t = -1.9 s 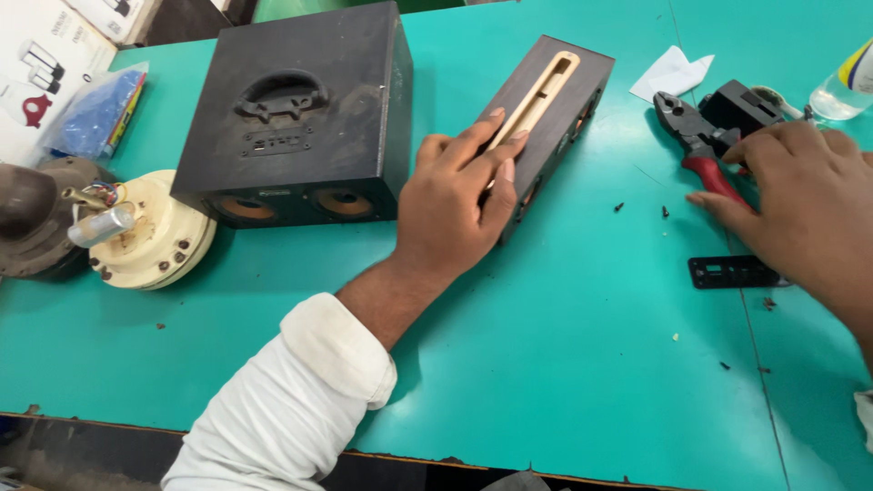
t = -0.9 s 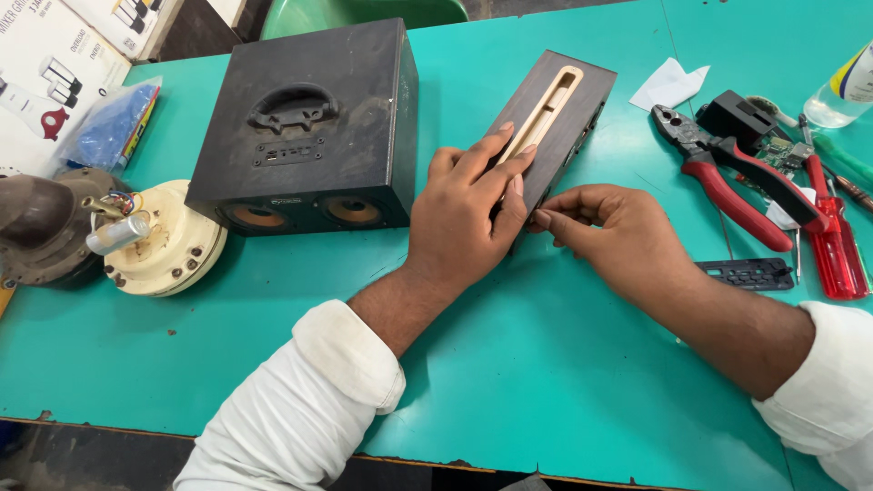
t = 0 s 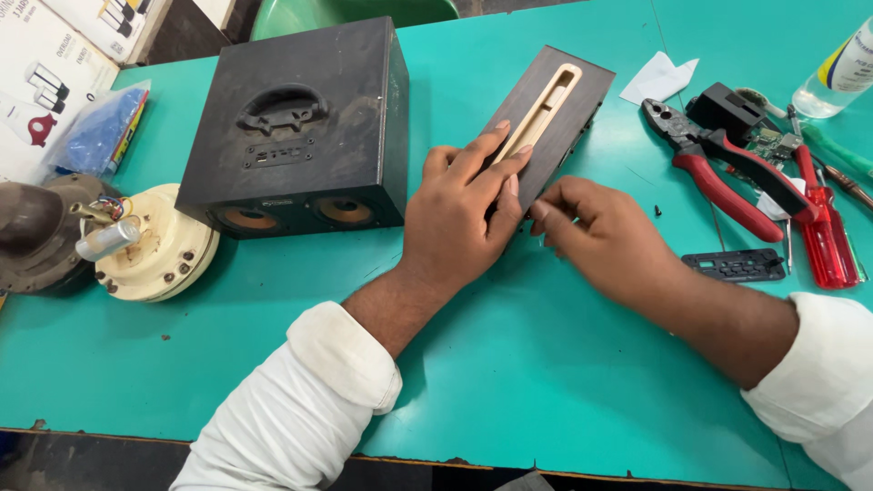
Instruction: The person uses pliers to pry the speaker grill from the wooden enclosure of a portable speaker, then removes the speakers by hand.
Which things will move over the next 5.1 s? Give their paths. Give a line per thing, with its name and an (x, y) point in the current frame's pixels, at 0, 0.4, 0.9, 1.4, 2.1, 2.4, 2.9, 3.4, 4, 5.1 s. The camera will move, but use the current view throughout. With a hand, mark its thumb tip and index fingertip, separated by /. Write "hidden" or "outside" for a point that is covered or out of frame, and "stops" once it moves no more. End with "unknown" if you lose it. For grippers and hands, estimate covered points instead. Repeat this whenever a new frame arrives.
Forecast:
red-handled pliers: (711, 154) (711, 154) (711, 154) (711, 154) (730, 115) (687, 166) (605, 254) (596, 268) (597, 259) (596, 260)
left hand: (512, 183)/(525, 153) (515, 183)/(528, 153) (515, 187)/(531, 155) (535, 205)/(526, 151) (503, 184)/(512, 142) (499, 185)/(508, 145) (495, 181)/(509, 144) stops
right hand: (538, 214)/(539, 222) (535, 219)/(538, 243) (542, 237)/(540, 229) (619, 174)/(638, 164) (736, 147)/(774, 153) (697, 192)/(678, 182) (638, 298)/(624, 290) (630, 298)/(621, 311) (623, 308)/(638, 293) (618, 287)/(613, 298)

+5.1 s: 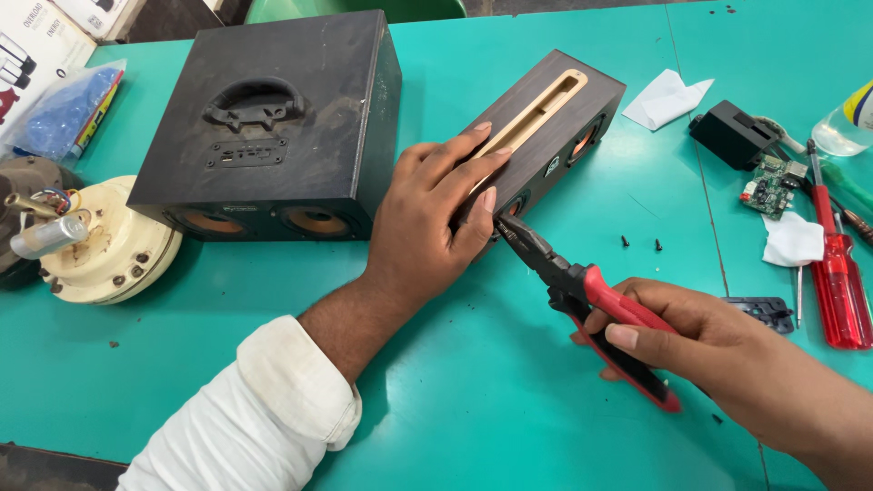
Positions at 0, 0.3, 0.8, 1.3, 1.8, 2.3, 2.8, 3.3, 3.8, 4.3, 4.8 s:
red-handled pliers: (584, 293) (583, 295) (596, 270) (586, 296) (582, 273) (590, 295) (581, 287) (589, 272) (694, 177) (696, 178) (688, 183)
left hand: (488, 198)/(503, 153) (489, 198)/(504, 155) (487, 195)/(501, 155) (489, 196)/(501, 154) (491, 196)/(503, 151) (486, 194)/(498, 150) (489, 197)/(501, 153) (486, 197)/(500, 154) (521, 222)/(519, 205) (503, 222)/(501, 203) (508, 225)/(499, 204)
right hand: (607, 320)/(602, 329) (604, 327)/(612, 341) (631, 348)/(641, 323) (618, 340)/(592, 333) (620, 342)/(636, 327) (619, 352)/(625, 340) (600, 327)/(600, 333) (628, 350)/(642, 329) (704, 238)/(721, 221) (708, 236)/(723, 223) (697, 232)/(718, 228)

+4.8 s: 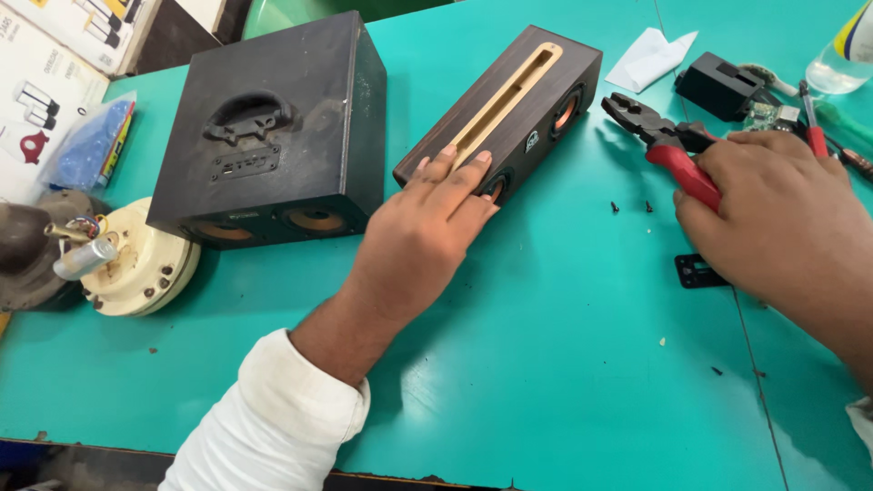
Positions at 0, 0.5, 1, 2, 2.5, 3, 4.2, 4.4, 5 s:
red-handled pliers: (674, 146) (665, 148) (695, 115) (576, 269) (568, 255) (567, 284) (579, 271) (576, 271) (577, 262)
left hand: (490, 210)/(478, 191) (475, 209)/(466, 193) (486, 215)/(476, 198) (472, 216)/(493, 157) (489, 218)/(496, 159) (497, 222)/(496, 155) (490, 217)/(504, 156) (484, 215)/(504, 156) (493, 218)/(502, 157)
right hand: (687, 196)/(710, 189) (678, 204)/(703, 195) (689, 180)/(708, 177) (602, 292)/(588, 304) (615, 322)/(628, 302) (600, 327)/(585, 318) (605, 301)/(595, 308) (608, 307)/(591, 310) (601, 341)/(610, 299)

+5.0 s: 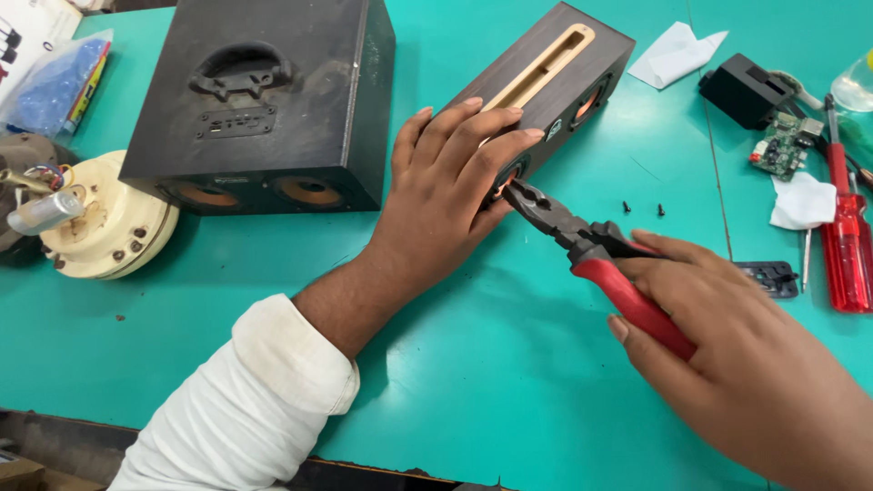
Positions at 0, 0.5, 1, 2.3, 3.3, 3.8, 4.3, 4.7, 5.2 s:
red-handled pliers: (595, 251) (582, 259) (586, 242) (594, 229) (670, 152) (660, 154) stops
left hand: (508, 199)/(529, 133) (495, 191)/(530, 134) (503, 196)/(533, 138) (504, 194)/(513, 156) (499, 200)/(491, 183) (504, 194)/(495, 183) stops
right hand: (612, 333)/(625, 292) (613, 307)/(603, 304) (627, 312)/(645, 293) (633, 306)/(638, 286) (668, 207)/(656, 192) (661, 208)/(649, 190) (656, 208)/(648, 188) stops

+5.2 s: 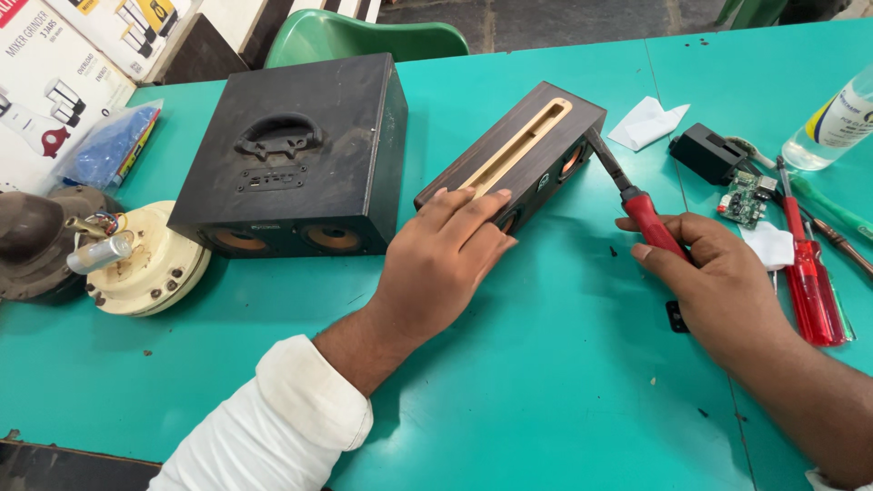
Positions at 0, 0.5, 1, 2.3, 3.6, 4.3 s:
red-handled pliers: (637, 206) (663, 181) (680, 179) (571, 309) (566, 304) (576, 303)
left hand: (512, 241)/(495, 232) (586, 269)/(580, 259) (622, 255)/(656, 233) (505, 200)/(493, 169) (513, 204)/(498, 180) (506, 192)/(490, 168)
right hand: (637, 254)/(630, 234) (654, 232)/(652, 224) (670, 223)/(663, 222) (616, 331)/(573, 324) (639, 395)/(616, 357) (634, 337)/(586, 324)

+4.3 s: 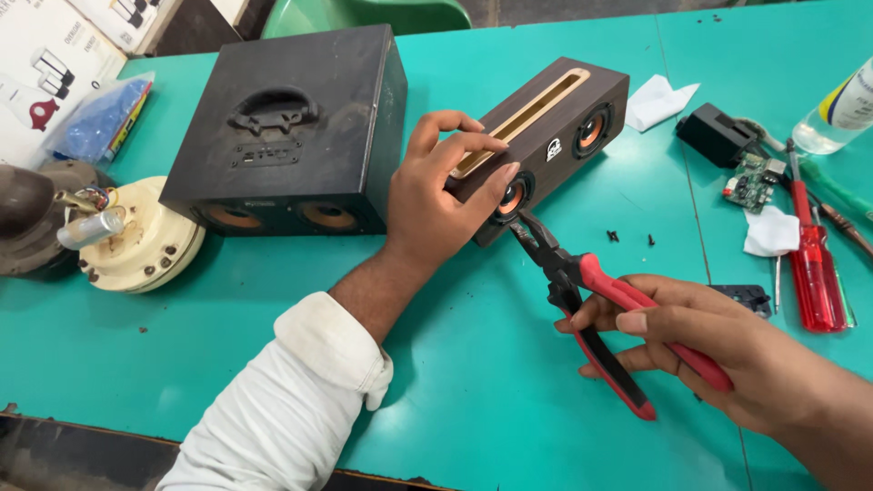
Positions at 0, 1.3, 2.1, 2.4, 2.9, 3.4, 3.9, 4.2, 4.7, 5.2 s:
right hand: (637, 314)/(588, 304) (618, 347)/(600, 312) (595, 339)/(598, 327) (598, 369)/(594, 324) (609, 329)/(582, 317) (605, 326)/(580, 320) (597, 364)/(598, 322) (604, 361)/(582, 325) (600, 328)/(572, 308) (605, 363)/(598, 325)

